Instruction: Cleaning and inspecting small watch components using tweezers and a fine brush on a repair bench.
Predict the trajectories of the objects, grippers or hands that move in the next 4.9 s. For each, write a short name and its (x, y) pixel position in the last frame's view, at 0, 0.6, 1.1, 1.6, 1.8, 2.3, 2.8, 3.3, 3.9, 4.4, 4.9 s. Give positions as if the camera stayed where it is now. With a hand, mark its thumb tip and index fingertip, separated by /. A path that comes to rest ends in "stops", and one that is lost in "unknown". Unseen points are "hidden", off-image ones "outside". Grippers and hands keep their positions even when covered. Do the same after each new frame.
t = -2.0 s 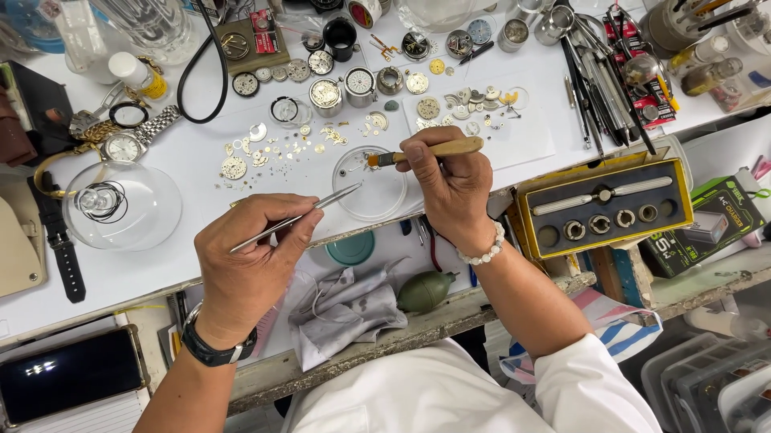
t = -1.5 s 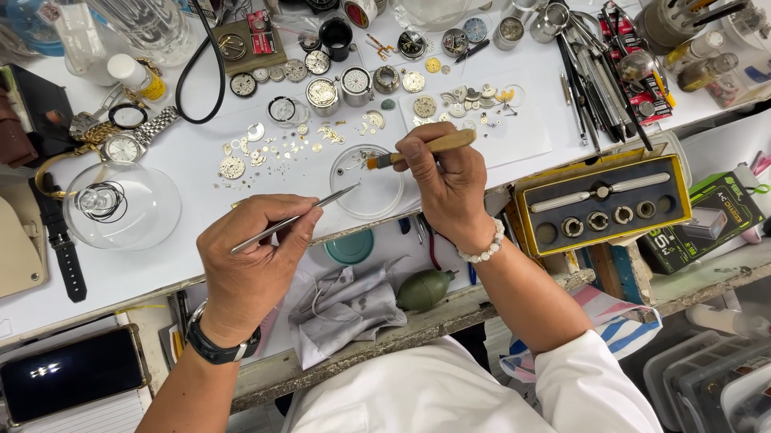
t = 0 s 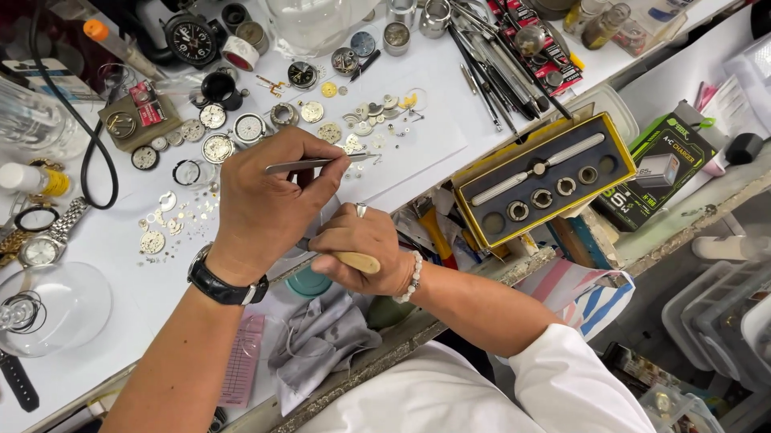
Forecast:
metal tweezers: (317, 162) (315, 160) (334, 151) (335, 149) (261, 175) (196, 279) (194, 282) (211, 285) (213, 283) (262, 143) (319, 109)
small wooden-handled brush: (340, 255) (337, 256) (337, 257) (336, 257) (339, 242) (323, 181) (327, 191) (337, 186) (318, 205) (328, 228) (333, 221)
left hand: (344, 158)/(335, 162) (344, 154)/(335, 160) (355, 148)/(344, 154) (359, 146)/(347, 150) (291, 172)/(277, 158) (218, 265)/(201, 266) (221, 267)/(202, 267) (233, 272)/(218, 268) (238, 271)/(223, 271) (301, 134)/(290, 131) (350, 108)/(335, 108)
right hand: (318, 262)/(316, 246) (314, 264)/(314, 247) (315, 264)/(315, 248) (315, 264)/(315, 248) (329, 249)/(322, 240) (310, 176)/(302, 177) (315, 183)/(307, 192) (330, 177)/(317, 188) (298, 205)/(301, 210) (303, 239)/(313, 226) (311, 232)/(317, 219)

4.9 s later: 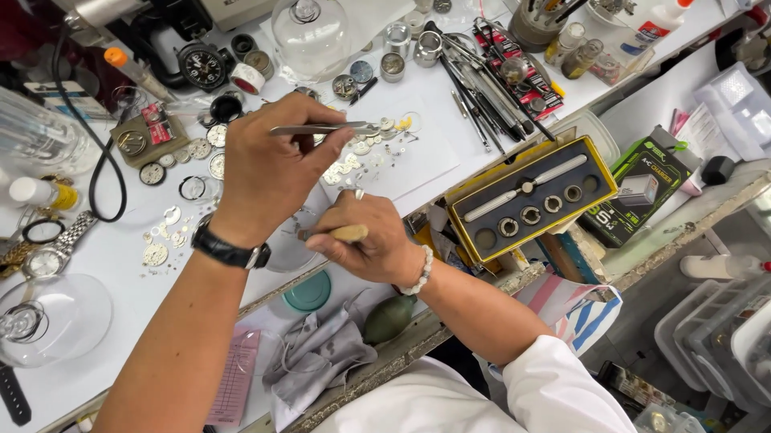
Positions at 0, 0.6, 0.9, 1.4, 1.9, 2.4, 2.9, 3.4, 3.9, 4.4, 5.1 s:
metal tweezers: (323, 129) (222, 301) (213, 296) (214, 290) (202, 283) (205, 302) stops
small wooden-handled brush: (334, 233) (326, 216) (335, 210) (338, 205) (341, 205) (340, 204) (340, 205) (324, 212) (304, 217) stops
left hand: (352, 128)/(338, 128) (252, 279)/(234, 287) (237, 277)/(223, 282) (236, 274)/(222, 275) (220, 266)/(208, 270) (230, 289)/(215, 292) (233, 286)/(220, 289) (232, 286)/(221, 290) (224, 281)/(217, 286) stops
right hand: (313, 243)/(318, 231) (307, 215)/(306, 218) (320, 206)/(318, 211) (328, 201)/(321, 203) (334, 200)/(324, 203) (337, 201)/(324, 206) (337, 202)/(325, 209) (312, 206)/(305, 215) (291, 214)/(294, 228) (280, 222)/(292, 240) (283, 215)/(297, 229)

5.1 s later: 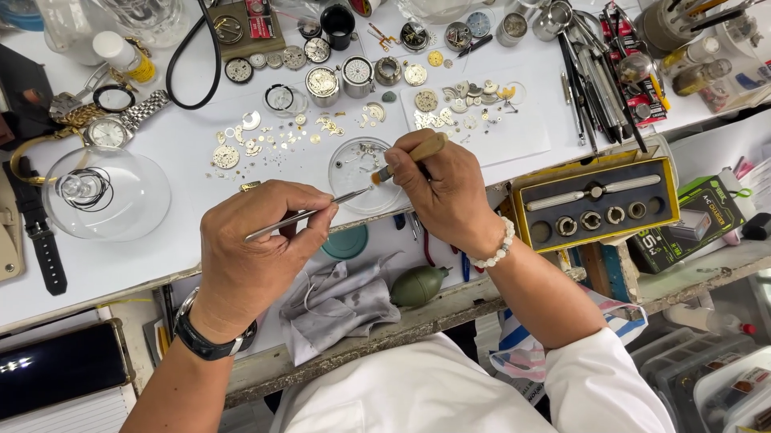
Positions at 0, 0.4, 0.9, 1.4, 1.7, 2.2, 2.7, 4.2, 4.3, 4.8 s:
small wooden-handled brush: (410, 159) (411, 157) (432, 160) (428, 165) (423, 165) (424, 165) (424, 166) (417, 163) stops
left hand: (329, 201)/(325, 204) (331, 200)/(325, 204) (327, 217)/(321, 211) (337, 212)/(328, 208) (334, 213)/(329, 209) (338, 210)/(331, 207) (340, 211)/(334, 205) (345, 209)/(338, 206) stops
right hand: (396, 150)/(398, 170) (398, 145)/(394, 160) (423, 148)/(412, 157) (421, 155)/(411, 163) (413, 156)/(404, 163) (415, 156)/(403, 163) (416, 157)/(404, 167) (403, 156)/(407, 178) (403, 151)/(406, 171) (404, 154)/(401, 176)

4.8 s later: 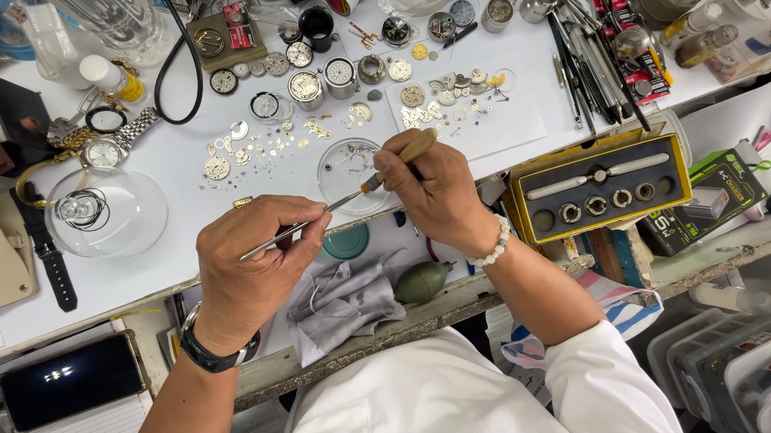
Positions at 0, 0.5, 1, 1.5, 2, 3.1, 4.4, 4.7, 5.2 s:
metal tweezers: (300, 226) (284, 216) (304, 227) (331, 240) (313, 241) (302, 221) (307, 219) (301, 218) (297, 216)
small wooden-handled brush: (399, 161) (432, 141) (419, 152) (414, 156) (428, 149) (418, 152) (417, 154) (410, 160) (402, 166)
left hand: (324, 210)/(319, 212) (310, 205)/(295, 200) (326, 223)/(311, 215) (335, 232)/(347, 235) (330, 231)/(330, 228) (325, 211)/(313, 210) (331, 207)/(325, 207) (325, 208)/(318, 208) (321, 206)/(316, 204)
right hand: (383, 155)/(384, 176) (425, 130)/(413, 144) (409, 145)/(403, 159) (403, 146)/(397, 158) (423, 140)/(405, 154) (407, 140)/(394, 150) (407, 147)/(391, 159) (402, 151)/(392, 164) (392, 160)/(381, 176)

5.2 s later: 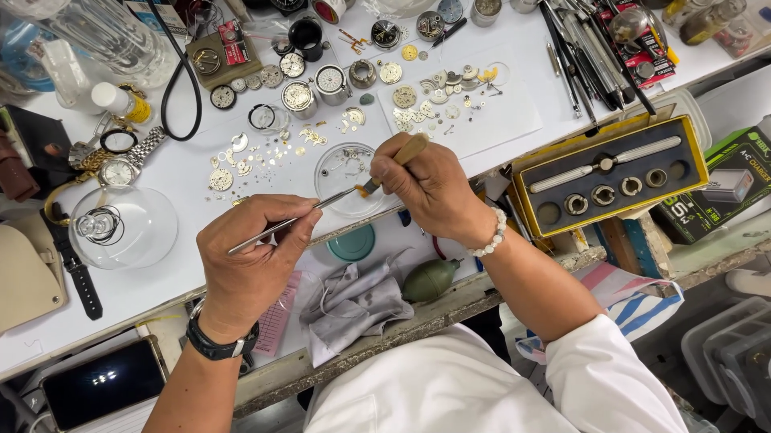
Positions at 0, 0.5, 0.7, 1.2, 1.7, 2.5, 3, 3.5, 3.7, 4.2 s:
metal tweezers: (292, 220) (290, 222) (287, 222) (285, 218) (287, 218) (290, 215) (277, 180) (433, 91) (440, 90) (442, 89)
small wooden-handled brush: (393, 166) (403, 158) (392, 157) (391, 167) (395, 161) (397, 164) (411, 207) (418, 205) stops
left hand: (314, 209)/(309, 208) (312, 212)/(306, 212) (311, 213)/(304, 212) (304, 210)/(297, 209) (310, 212)/(303, 207) (317, 208)/(309, 206) (313, 165)/(299, 162) (461, 95)/(454, 93) (468, 96)/(459, 96) (467, 96)/(461, 96)
right hand: (381, 161)/(373, 177) (393, 148)/(394, 167) (376, 151)/(371, 172) (378, 165)/(369, 179) (386, 158)/(377, 173) (388, 161)/(389, 184) (403, 205)/(388, 204) (408, 204)/(397, 200) stops

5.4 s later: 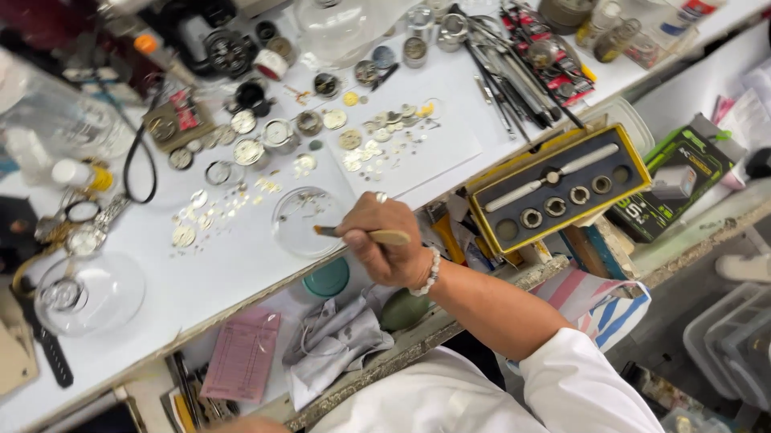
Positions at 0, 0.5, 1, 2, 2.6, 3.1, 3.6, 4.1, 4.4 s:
metal tweezers: hidden hidden hidden (220, 267) (215, 265) (295, 146) (366, 109) (182, 270) (203, 275)
small wooden-handled brush: (361, 235) (354, 234) (353, 211) (328, 200) (332, 200) (342, 240) (349, 237) (326, 202) (310, 191)
right hand: (354, 232)/(339, 234) (353, 231)/(332, 229) (356, 205)/(335, 209) (314, 201)/(317, 207) (318, 200)/(325, 207) (327, 239)/(326, 235) (332, 236)/(333, 233) (314, 203)/(321, 208) (293, 189)/(291, 192)

